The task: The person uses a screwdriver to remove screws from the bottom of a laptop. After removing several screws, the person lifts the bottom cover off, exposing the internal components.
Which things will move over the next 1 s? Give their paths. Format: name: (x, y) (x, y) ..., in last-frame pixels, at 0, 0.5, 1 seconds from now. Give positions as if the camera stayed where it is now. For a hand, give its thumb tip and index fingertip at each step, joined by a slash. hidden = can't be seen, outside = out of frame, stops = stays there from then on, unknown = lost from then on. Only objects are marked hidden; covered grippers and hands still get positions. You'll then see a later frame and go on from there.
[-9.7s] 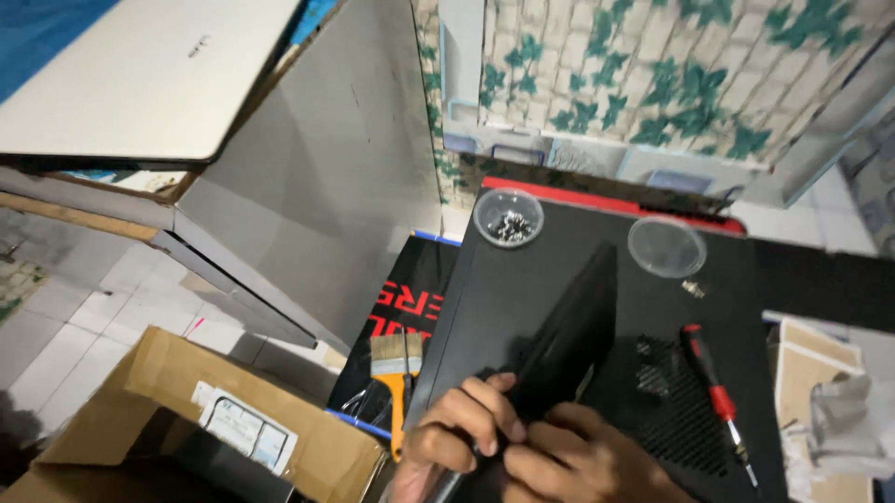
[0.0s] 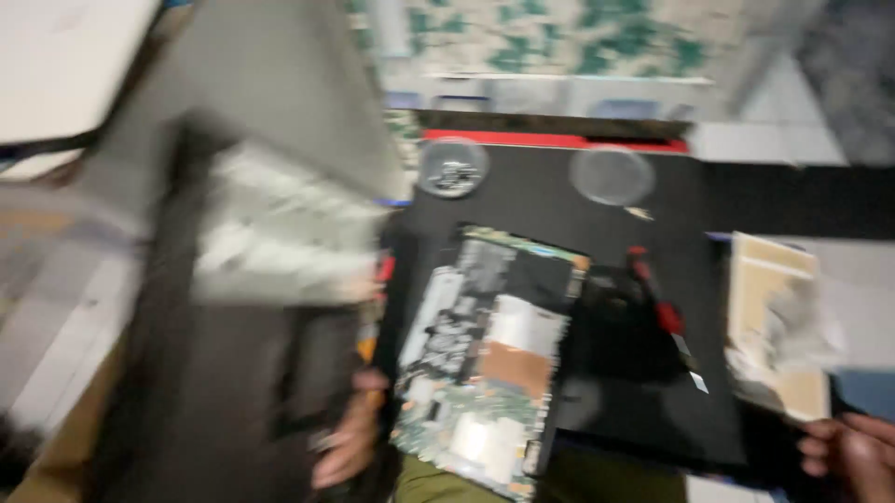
laptop bottom cover: hidden (563, 374) (533, 363)
right hand: (878, 453)/(852, 416) (641, 445)/(624, 414) (608, 379)/(587, 366)

